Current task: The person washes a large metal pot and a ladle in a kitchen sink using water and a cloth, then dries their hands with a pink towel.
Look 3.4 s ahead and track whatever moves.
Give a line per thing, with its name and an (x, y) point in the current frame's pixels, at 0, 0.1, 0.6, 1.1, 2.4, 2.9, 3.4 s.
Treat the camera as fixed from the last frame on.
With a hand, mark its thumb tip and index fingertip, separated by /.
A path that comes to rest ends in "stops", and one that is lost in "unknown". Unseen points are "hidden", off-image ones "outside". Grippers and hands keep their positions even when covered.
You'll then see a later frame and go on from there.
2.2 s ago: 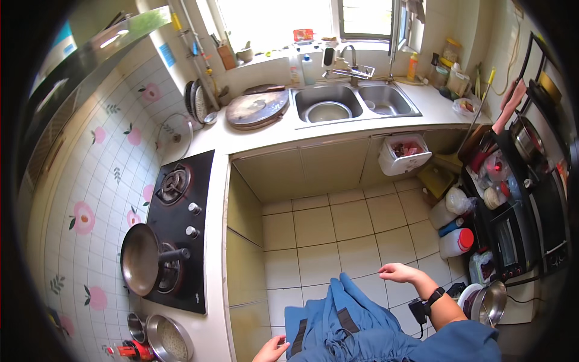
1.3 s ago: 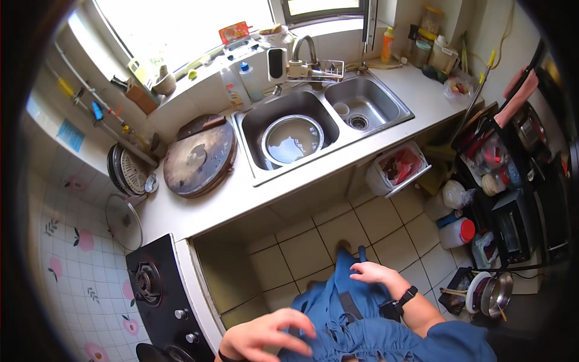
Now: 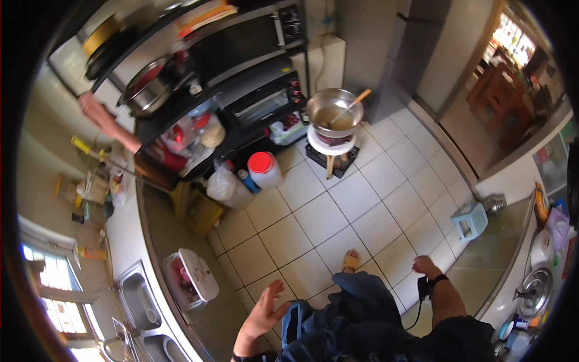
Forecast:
black power cord with orange plug: (323, 56) (323, 56) (323, 56) (323, 56) (323, 56) (321, 69) (323, 71)
left hand: (287, 303)/(277, 281) (321, 285)/(314, 264) (333, 179)/(329, 174) (331, 142)/(330, 147) (353, 146)/(345, 151) (378, 125)/(379, 131) (379, 132)/(379, 133)
right hand: (412, 259)/(412, 263) (424, 244)/(423, 246) (395, 138)/(395, 142) (375, 80)/(374, 77) (369, 130)/(369, 136) (332, 121)/(329, 121) (336, 127)/(335, 127)

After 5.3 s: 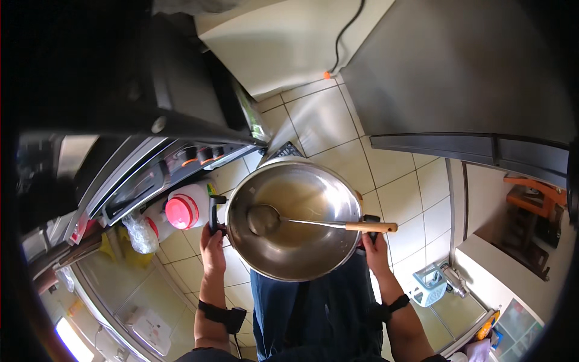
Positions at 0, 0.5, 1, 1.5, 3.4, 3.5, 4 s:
large steel pot with black handles: (295, 220) (300, 262) (245, 360) outside outside stops
metal ladle with wooden handle: (317, 224) (317, 224) (317, 224) (317, 224) (187, 328) (185, 324) (163, 310)
left hand: (219, 234)/(215, 221) (212, 312)/(219, 313) outside outside outside stops
right hand: (365, 234)/(364, 233) (407, 250)/(404, 238) outside outside outside outside outside

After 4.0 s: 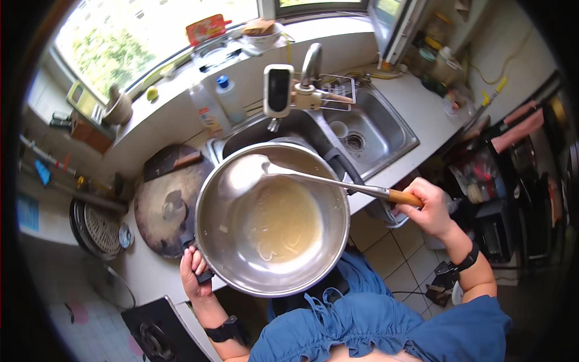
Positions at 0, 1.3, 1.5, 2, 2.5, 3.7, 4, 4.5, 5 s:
large steel pot with black handles: (272, 219) (385, 170) (405, 159) (426, 150) (420, 145) (411, 128) (409, 127) (405, 130) (388, 145)
metal ladle with wooden handle: (321, 180) (399, 88) (409, 83) (380, 64) (382, 80) (382, 76) (380, 74) (388, 70) (369, 56)
left hand: (185, 251)/(191, 250) (267, 214)/(282, 211) (297, 204)/(314, 203) (338, 196)/(356, 197) (350, 195)/(364, 195) (368, 194)/(374, 192) (370, 192)/(376, 192) (347, 179)/(358, 181) (311, 196)/(329, 199)
right hand: (400, 208)/(408, 200) (440, 133)/(428, 131) (452, 124)/(442, 120) (458, 108)/(452, 107) (445, 96)/(448, 99) (408, 68)/(420, 68) (405, 66)/(417, 65) (430, 76)/(439, 77) (421, 87)/(427, 93)

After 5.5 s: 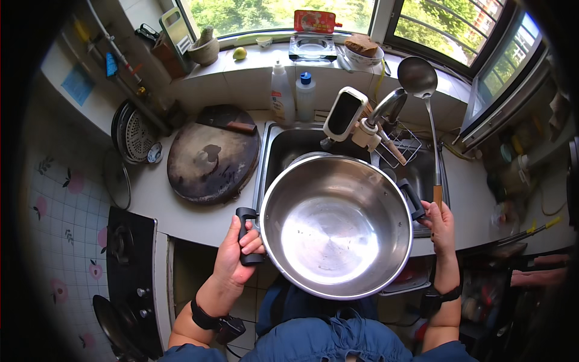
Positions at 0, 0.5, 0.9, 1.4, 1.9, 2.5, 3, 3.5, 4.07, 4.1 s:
large steel pot with black handles: (336, 227) (270, 212) (263, 217) (235, 218) (232, 236) (228, 242) (235, 236) (248, 227) (249, 220) (248, 219)
metal ladle with wooden handle: (432, 131) (407, 152) (412, 219) (340, 200) stops
gray scouring cloth: (349, 216) (349, 216) (349, 216) (349, 216) hidden hidden (350, 219) (330, 177) (343, 173) (345, 173)
left hand: (232, 215)/(245, 227) (175, 191)/(183, 201) (171, 189)/(177, 198) (164, 191)/(170, 191) (154, 211)/(162, 211) (145, 226)/(154, 225) (143, 232)/(150, 226) (148, 237)/(156, 232) (155, 232)/(165, 218) (155, 230)/(166, 217)
right hand: (434, 204)/(427, 208) (391, 202)/(381, 209) (392, 285)/(391, 292) (325, 239)/(325, 251) (319, 197)/(316, 189) (326, 202)/(326, 203) (342, 238)/(339, 235) (336, 184)/(332, 181) (354, 172)/(345, 168) (358, 171)/(348, 166)

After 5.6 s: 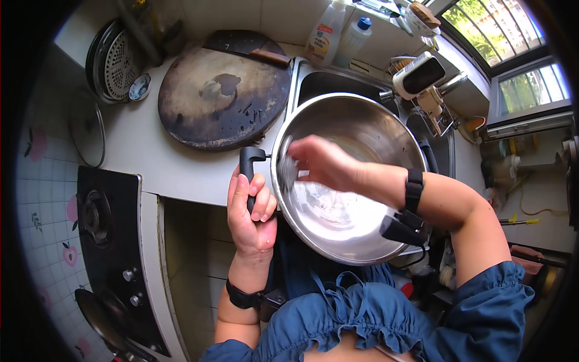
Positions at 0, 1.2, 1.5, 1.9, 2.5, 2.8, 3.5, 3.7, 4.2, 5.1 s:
large steel pot with black handles: (349, 179) (357, 175) (357, 177) (344, 171) (314, 172) (309, 178) (337, 182) (343, 181) (349, 179) (340, 186)
gray scouring cloth: (289, 168) (299, 193) (371, 161) (297, 214) (426, 155) (363, 136) (397, 135) (431, 127) (378, 160) (380, 158)
left hand: (237, 176)/(250, 160) (240, 163)/(250, 180) (239, 166)/(249, 183) (222, 159)/(231, 178) (206, 154)/(211, 170) (211, 162)/(220, 165) (224, 172)/(228, 181) (224, 168)/(232, 178) (237, 159)/(240, 171) (235, 168)/(246, 152)
right hand: (299, 153)/(293, 162) (319, 227)/(307, 208) (365, 198)/(362, 179) (326, 235)/(313, 229) (431, 167)/(428, 157) (362, 145)/(362, 135) (407, 141)/(398, 128) (441, 136)/(431, 118) (395, 191)/(389, 178) (388, 194)/(384, 175)

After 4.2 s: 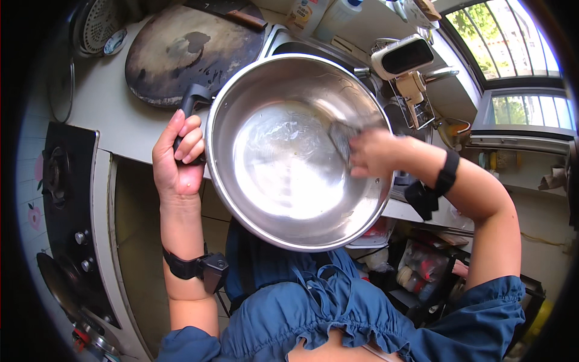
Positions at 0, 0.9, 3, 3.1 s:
large steel pot with black handles: (299, 152) (284, 157) (290, 154) (290, 154)
gray scouring cloth: (344, 141) (347, 139) (331, 134) (325, 139)
left hand: (177, 113)/(178, 127) (171, 122)/(188, 106) (150, 132)/(154, 154) (153, 130)/(158, 152)
right hand: (358, 178)/(353, 163) (348, 180)/(348, 159) (357, 143)/(340, 134) (355, 154)/(342, 145)

